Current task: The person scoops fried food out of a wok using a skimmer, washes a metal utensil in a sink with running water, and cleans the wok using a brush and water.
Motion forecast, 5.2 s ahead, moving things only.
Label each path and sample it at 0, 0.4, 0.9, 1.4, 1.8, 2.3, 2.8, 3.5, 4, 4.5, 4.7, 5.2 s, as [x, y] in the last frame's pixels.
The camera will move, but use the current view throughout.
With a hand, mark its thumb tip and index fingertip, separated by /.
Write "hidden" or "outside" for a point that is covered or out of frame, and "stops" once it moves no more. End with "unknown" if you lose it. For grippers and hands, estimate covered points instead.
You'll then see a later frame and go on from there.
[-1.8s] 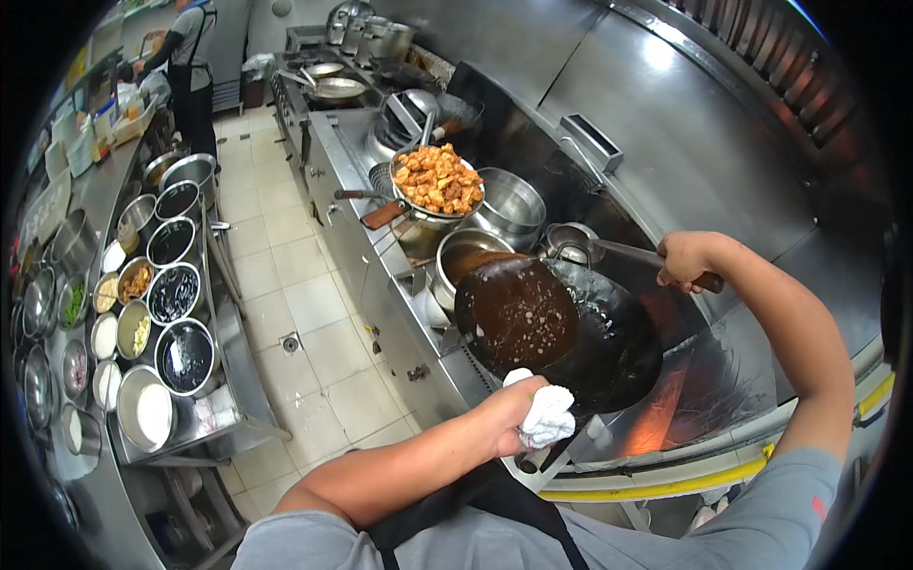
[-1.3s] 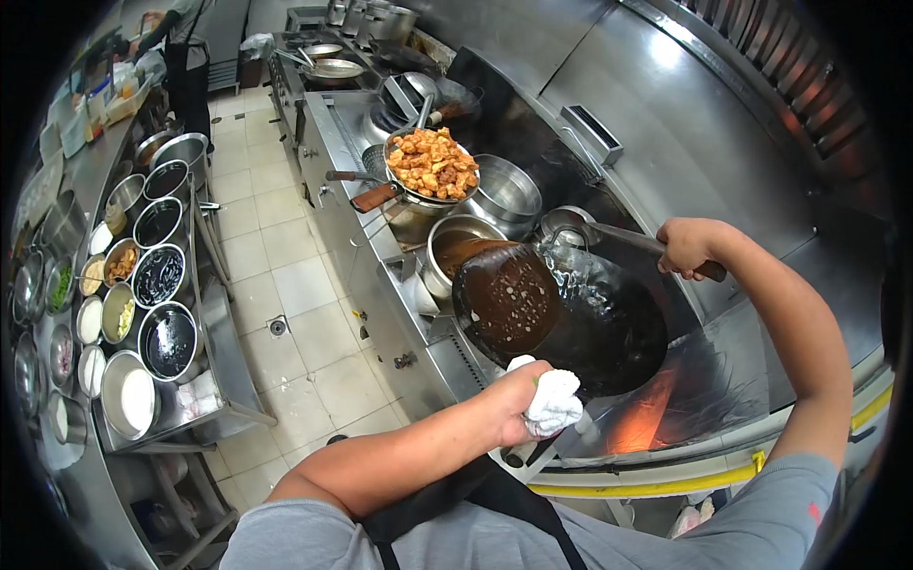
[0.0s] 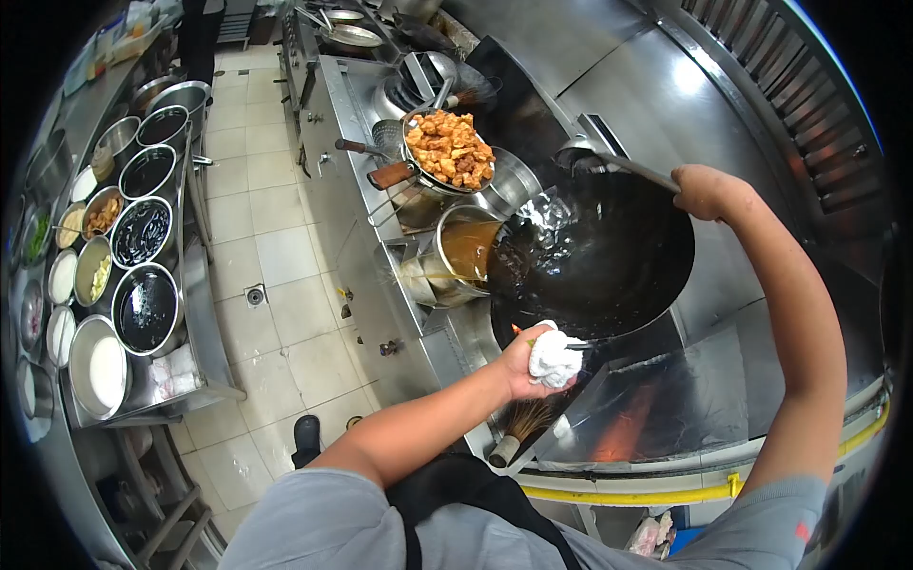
black wok: [592, 256] [593, 246] [563, 316] [556, 324] stops
long steel ladle with wooden handle: [628, 167] [640, 153] [646, 297] [570, 362] [559, 362] stops
white cloth: [553, 358] [530, 356] [525, 380] [530, 369] [479, 331] [461, 276] [461, 267] [428, 333] [209, 507] [179, 471] [170, 448] [150, 469]
steel oil pot: [464, 252] [464, 252] [464, 252] [464, 252] [464, 252] [475, 252] [486, 250] [506, 290] [255, 466] [190, 435] [181, 416] [181, 398]
left hand: [552, 324]/[571, 337] [536, 336]/[556, 348] [538, 372]/[537, 376] [541, 360]/[540, 366] [490, 321]/[486, 324] [472, 265]/[466, 263] [472, 260]/[463, 256] [446, 326]/[445, 304] [213, 498]/[215, 490] [177, 466]/[178, 464] [166, 442]/[169, 440] [148, 460]/[142, 458]
right hand: [690, 202]/[689, 199] [705, 199]/[701, 185] [653, 337]/[661, 331] [574, 418]/[587, 402] [577, 344]/[585, 334] [495, 216]/[496, 216] [511, 221]/[515, 222] [558, 247]/[567, 253] [287, 426]/[296, 424] [194, 401]/[200, 399] [183, 387]/[188, 381] [243, 460]/[243, 439]

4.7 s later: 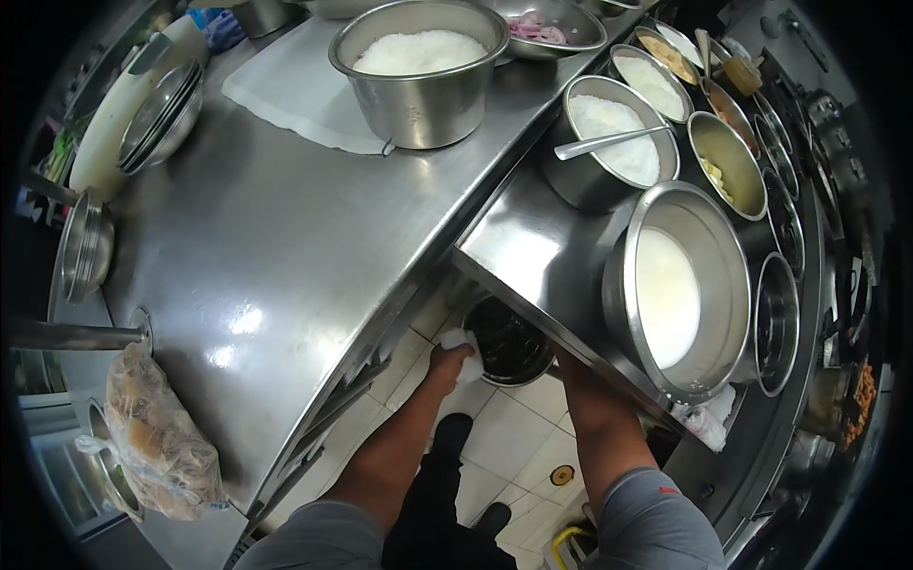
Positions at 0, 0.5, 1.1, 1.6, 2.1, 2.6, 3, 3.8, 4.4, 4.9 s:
white cloth: [462, 356] [492, 418] hidden hidden hidden hidden hidden hidden hidden hidden
steel oil pot: [506, 342] [539, 336] [539, 336] [539, 336] [539, 336] hidden hidden hidden hidden hidden
rectangular steel stand with upright ends: [790, 479] [790, 479] [790, 479] [792, 493] outside hidden hidden outside outside outside
left hand: [471, 350]/[467, 346] [515, 415]/[486, 386] [419, 314]/[353, 271] outside outside outside unknown
right hand: [540, 322]/[549, 322] [565, 482]/[581, 461] [761, 546]/[762, 546] [774, 524]/[770, 525] outside unknown

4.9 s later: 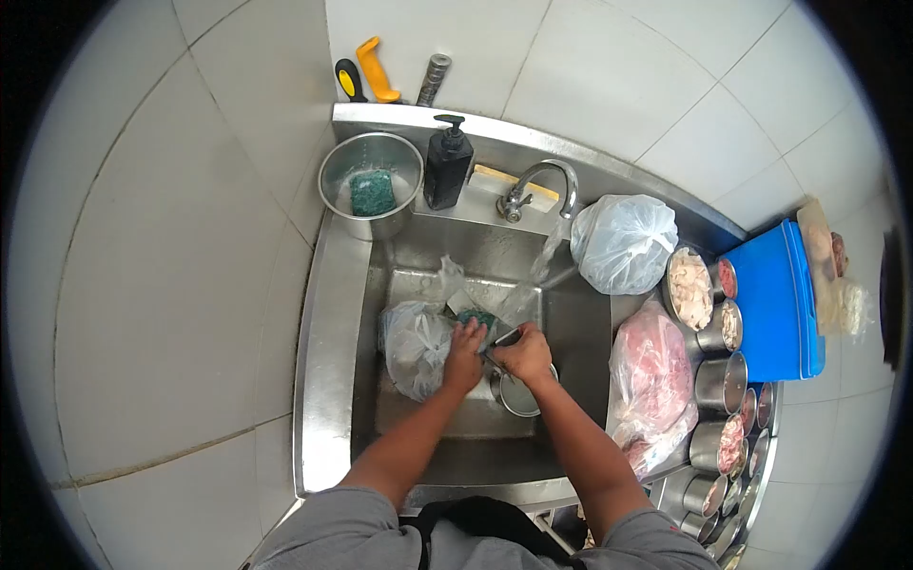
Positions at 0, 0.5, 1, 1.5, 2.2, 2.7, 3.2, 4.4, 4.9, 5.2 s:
rectangular steel stand with upright ends: [478, 322] [481, 333] [470, 353] [483, 333] [486, 329] [499, 320] [482, 290] [525, 352] [527, 428] [549, 469]
pale blue and green sponge: [475, 322] [467, 316] [476, 325] [485, 334] [478, 254] [370, 190] [370, 190] [370, 190] hidden hidden
left hand: [471, 358]/[484, 329] [470, 339]/[463, 309] [444, 318]/[459, 299] [487, 349]/[493, 323] [446, 263]/[465, 243] [457, 235]/[453, 218] [531, 288]/[531, 290] [513, 257]/[526, 239] [403, 519]/[392, 488] outside
right hand: [502, 349]/[520, 334] [507, 346]/[512, 351] [501, 371]/[520, 348] [506, 356]/[525, 334] [517, 362]/[523, 334] [522, 341]/[544, 324] [505, 326]/[529, 304] [539, 370]/[559, 363] [551, 425]/[570, 400] [586, 475]/[605, 457]

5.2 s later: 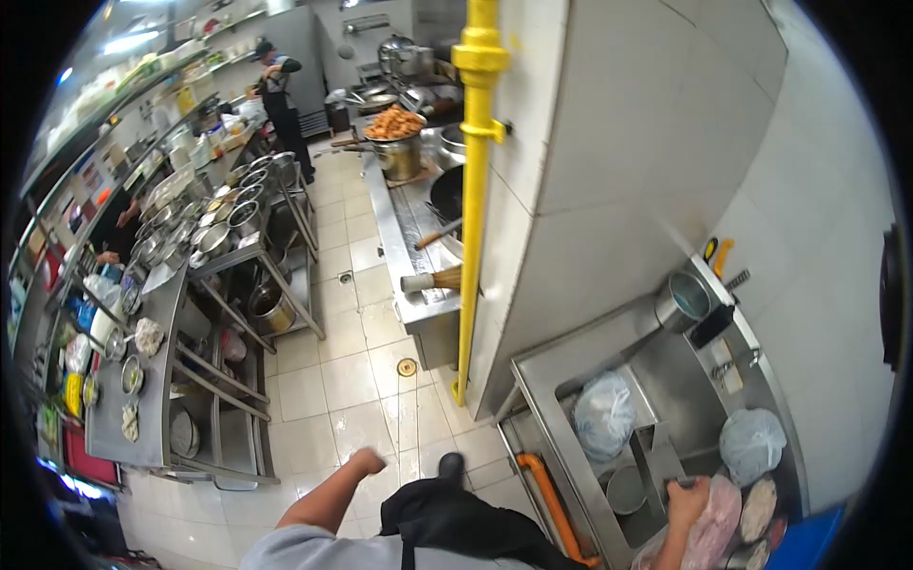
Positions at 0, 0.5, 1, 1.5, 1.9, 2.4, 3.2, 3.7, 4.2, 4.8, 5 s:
long steel ladle with wooden handle: [442, 232] [442, 232] [442, 232] [442, 232] [442, 232] [462, 199] [454, 85] [456, 136] [448, 127] [437, 113] [439, 133]
rectangular steel stand with upright ends: [660, 467] [448, 404] [383, 273] [394, 237] stops
thin steel swivel faucet: hidden [519, 90] [519, 90] [519, 90] [519, 90] [519, 90] [482, 84] [502, 96] stops
left hand: [390, 459]/[382, 457] [314, 494]/[313, 489] [254, 433]/[257, 431] [257, 375]/[260, 372] [266, 337]/[270, 330] [299, 295]/[298, 298] [299, 296]/[297, 302] [292, 277]/[294, 280] unknown
right hand: [676, 483]/[694, 477] [462, 397]/[484, 388] [377, 265]/[391, 266] [387, 237]/[405, 238] [380, 230]/[403, 221] [427, 215]/[435, 220] [448, 96]/[455, 89] [451, 138]/[451, 140] unknown

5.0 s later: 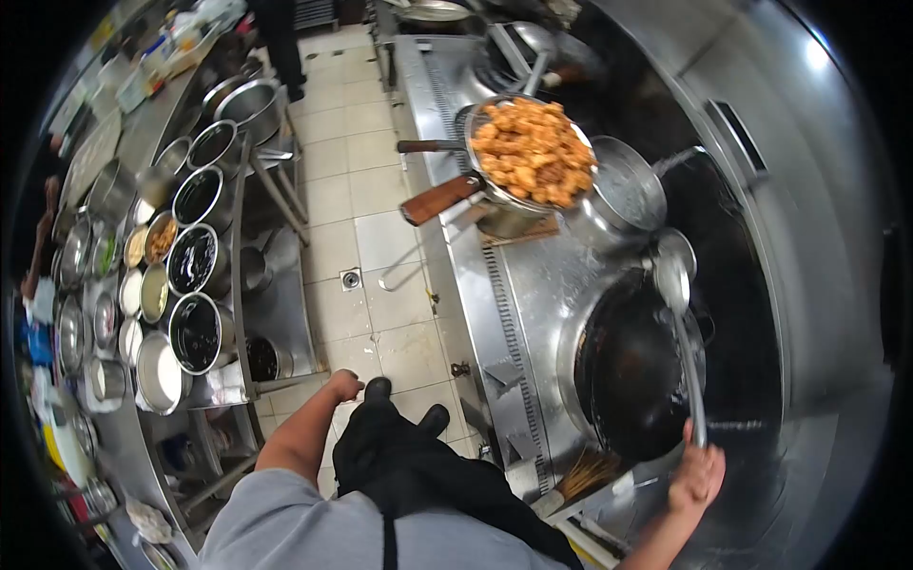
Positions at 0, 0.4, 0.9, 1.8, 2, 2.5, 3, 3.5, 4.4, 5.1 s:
long steel ladle with wooden handle: [686, 353] [613, 392] [637, 413] [594, 366] [597, 368] [608, 368] [619, 380] [616, 378] [612, 369] [608, 360]
left hand: [363, 385]/[356, 385] [391, 355]/[391, 359] [428, 291]/[430, 298] [433, 286]/[434, 286] [433, 291]/[434, 287] [432, 292]/[432, 291] [436, 285]/[436, 295] [438, 295]/[435, 309] [429, 285]/[431, 297] [429, 287]/[431, 297]
right hand: [715, 446]/[690, 421] [612, 460]/[613, 472] [617, 488]/[620, 490] [551, 450]/[580, 453] [555, 452]/[581, 454] [562, 457]/[583, 461] [573, 464]/[585, 468] [560, 472]/[578, 468] stops

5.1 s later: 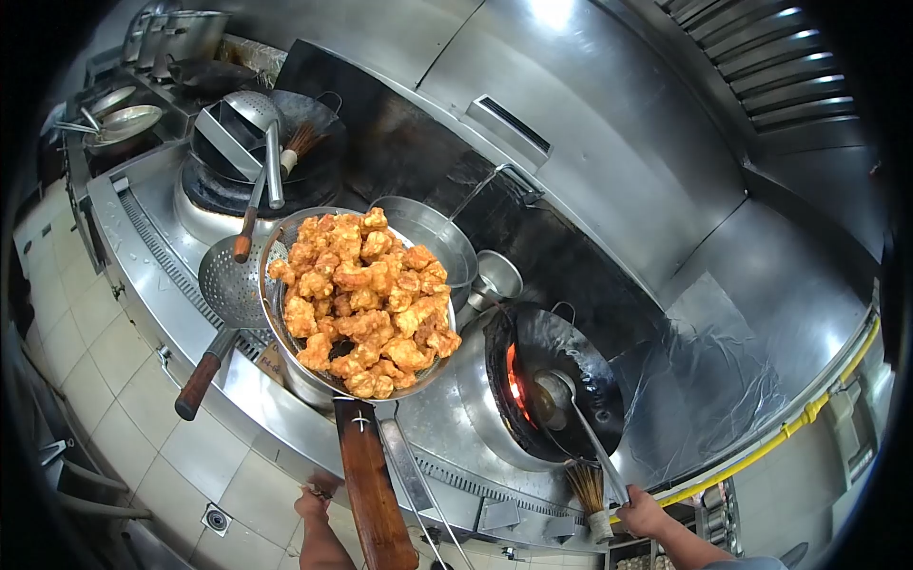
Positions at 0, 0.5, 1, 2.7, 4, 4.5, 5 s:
long steel ladle with wooden handle: [588, 432] [589, 429] [610, 353] [654, 447] [389, 454] stops
bamboo wok brush: [591, 499] [591, 499] [591, 499] hidden [605, 499] [684, 401] [561, 394]
left hand: [303, 484]/[316, 491] [311, 480]/[312, 480] [317, 521]/[320, 521] outside outside outside/[562, 566] outside
right hand: [621, 512]/[625, 498] [619, 509]/[623, 494] [621, 439]/[621, 434] [674, 479]/[677, 484] [591, 526]/[603, 508] [698, 444]/[694, 424] [592, 404]/[581, 397]

